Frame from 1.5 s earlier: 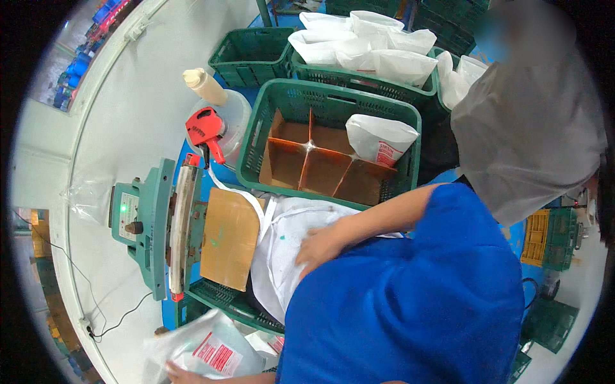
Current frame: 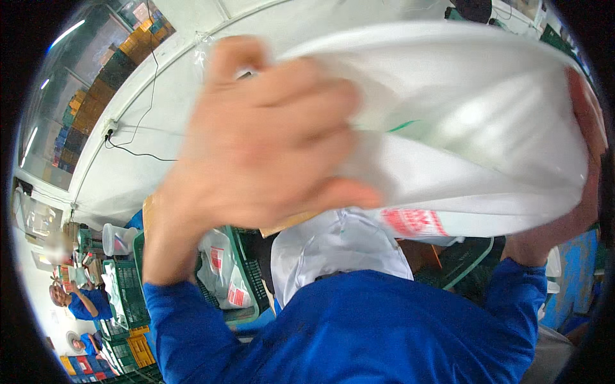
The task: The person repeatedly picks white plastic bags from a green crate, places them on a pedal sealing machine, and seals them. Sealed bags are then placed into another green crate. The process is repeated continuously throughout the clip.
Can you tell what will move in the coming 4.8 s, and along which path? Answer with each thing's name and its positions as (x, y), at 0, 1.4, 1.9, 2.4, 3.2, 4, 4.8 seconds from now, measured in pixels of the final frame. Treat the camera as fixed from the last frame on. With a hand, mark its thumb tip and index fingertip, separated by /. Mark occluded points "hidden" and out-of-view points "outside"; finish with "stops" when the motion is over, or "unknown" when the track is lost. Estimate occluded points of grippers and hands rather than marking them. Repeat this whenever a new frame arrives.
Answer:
white plastic bag with red print: (442, 139) (250, 158) (259, 160) (268, 168) (298, 197) (297, 188) (295, 203)
left hand: (355, 195)/(347, 129) (180, 165)/(166, 170) (203, 182)/(206, 176) (232, 197)/(234, 192) (264, 211)/(266, 215) (241, 185)/(250, 195) (254, 226)/(254, 224)

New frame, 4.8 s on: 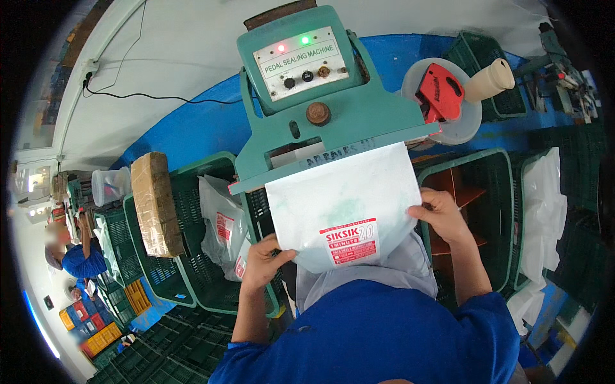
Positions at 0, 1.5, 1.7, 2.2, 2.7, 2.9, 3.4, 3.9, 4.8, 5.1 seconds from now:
white plastic bag with red print: (344, 209) (324, 183) (324, 183) (324, 180) (326, 182) (325, 181) (324, 177) (320, 172) (330, 173) (341, 181)
red label gun: (440, 93) (429, 256) (367, 291) (227, 275) (146, 202) (145, 199) (316, 279) (459, 108) (445, 93) (445, 93)
left hand: (291, 243)/(290, 237) (391, 280)/(401, 249) (344, 294)/(343, 274) (231, 293)/(217, 270) (163, 218)/(150, 216) (162, 219)/(150, 217) (286, 297)/(287, 268) (463, 156)/(455, 139) (287, 193)/(283, 190) (293, 203)/(296, 203)
right hand: (411, 199)/(408, 200) (373, 156)/(342, 141) (374, 152)/(343, 140) (381, 152)/(348, 138) (377, 158)/(353, 138) (374, 159)/(351, 138) (370, 159)/(344, 141) (361, 166)/(334, 146) (397, 145)/(404, 123) (407, 162)/(409, 149)

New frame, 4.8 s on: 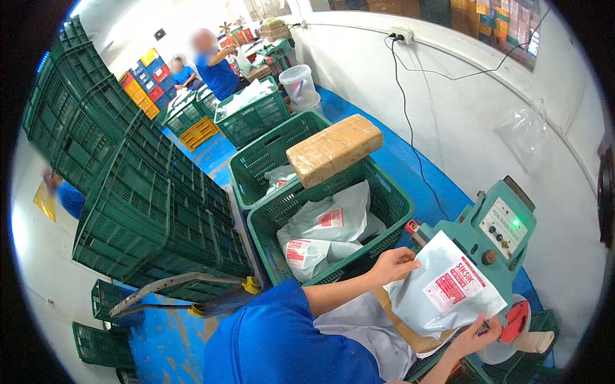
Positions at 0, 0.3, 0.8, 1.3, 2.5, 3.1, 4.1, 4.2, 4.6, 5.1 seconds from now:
white plastic bag with red print: (444, 286) (439, 297) (434, 297) (433, 301) (383, 249) hidden hidden hidden hidden hidden
left hand: (417, 265)/(412, 260) (411, 272)/(408, 274) (409, 260)/(407, 258) (458, 297)/(467, 275) (330, 200)/(334, 187) (420, 348)/(419, 343) (425, 359)/(423, 356) (423, 364)/(421, 361) (417, 371)/(415, 368) (415, 358)/(413, 356)
right hand: (481, 313)/(493, 309) (471, 327)/(472, 326) (460, 322)/(464, 318) (458, 325)/(462, 321) (427, 300)/(420, 288) (481, 332)/(478, 333) outside outside outside outside

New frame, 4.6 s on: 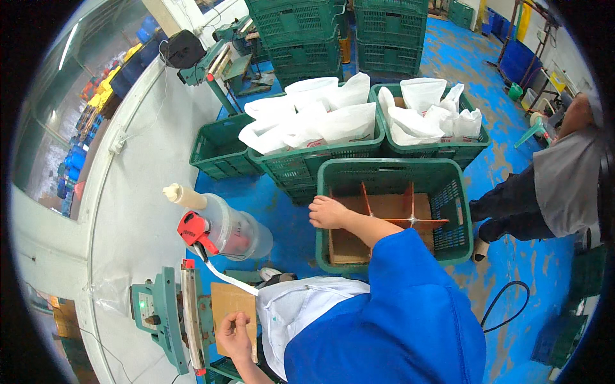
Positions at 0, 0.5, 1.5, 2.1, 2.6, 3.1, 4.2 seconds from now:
white plastic bag with red print: hidden hidden (275, 171) (267, 240) (277, 235) (163, 287) (205, 326)
green crate with cardboard dividers: (394, 213) (470, 202) (469, 177) (469, 177) hidden hidden hidden
green crate with cardboard dividers: (315, 130) (315, 130) (306, 175) (305, 213) stops
left hand: (240, 314)/(243, 315) (245, 315)/(246, 316) (233, 352)/(233, 353) (248, 266)/(246, 258) (236, 272)/(234, 269) (88, 362)/(80, 356) (170, 374)/(160, 375)
right hand: (312, 222)/(317, 219) (414, 220)/(428, 215) (305, 211)/(326, 201) (268, 257)/(271, 249) (277, 205)/(277, 209) (69, 202)/(72, 201) (166, 280)/(165, 282)

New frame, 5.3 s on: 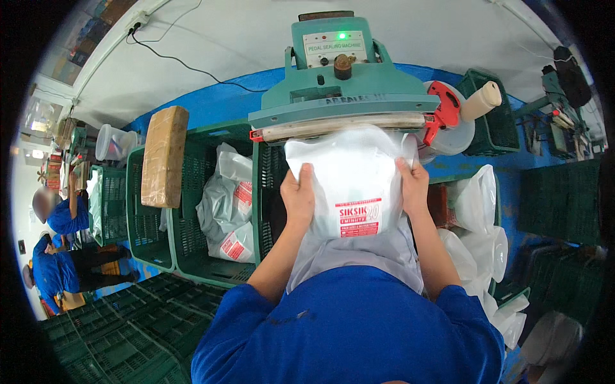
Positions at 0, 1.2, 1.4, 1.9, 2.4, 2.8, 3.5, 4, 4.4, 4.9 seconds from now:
white plastic bag with red print: (353, 184) (349, 188) (352, 181) (333, 153) (332, 152) (336, 152) (335, 142) (336, 148) (335, 153) (338, 153)
red label gun: (443, 106) (443, 106) (443, 106) (443, 106) (442, 105) (445, 181) (336, 196) (450, 128) (437, 110) (438, 112)
left hand: (305, 167)/(308, 175) (295, 175)/(299, 176) (293, 192)/(289, 186) (414, 208)/(414, 200) (435, 137)/(426, 120) (428, 219)/(429, 195) (315, 227)/(311, 209) (444, 172)/(438, 149) (448, 151)/(440, 135) (302, 173)/(283, 170)
right hand: (400, 163)/(394, 164) (404, 170)/(398, 171) (413, 165)/(412, 165) (365, 133)/(351, 111) (365, 137)/(350, 112) (374, 132)/(350, 108) (373, 126)/(352, 103) (373, 132)/(352, 107) (375, 139)/(356, 112) (372, 134)/(368, 104)

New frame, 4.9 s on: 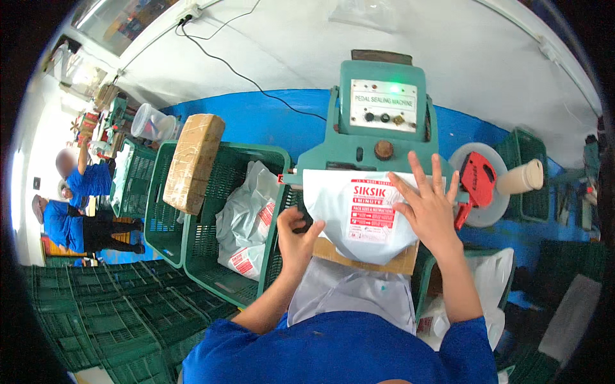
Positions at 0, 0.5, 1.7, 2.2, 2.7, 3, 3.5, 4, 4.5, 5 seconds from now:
white plastic bag with red print: (363, 213) (369, 231) (376, 214) (365, 210) (336, 203) (223, 215) (247, 252) stops
white plastic bag with red print: (444, 325) (444, 325) (444, 325) (444, 325) (444, 325) (444, 325) (437, 327) (437, 320) (501, 357) (381, 251)
left hand: (322, 223)/(305, 214) (325, 230)/(326, 224) (384, 206)/(376, 176) (323, 172)/(319, 168) (290, 223)/(290, 213) (145, 211)/(159, 195) (391, 286)/(395, 281) (419, 315)/(421, 313) (432, 380)/outside (263, 272)/(233, 265)
right hand: (402, 204)/(405, 174) (418, 234)/(414, 230) (424, 210)/(420, 209) (419, 213)/(416, 209) (384, 221)/(376, 220) (267, 274)/(265, 266) (446, 320)/(448, 313) (451, 351)/(450, 350) unknown

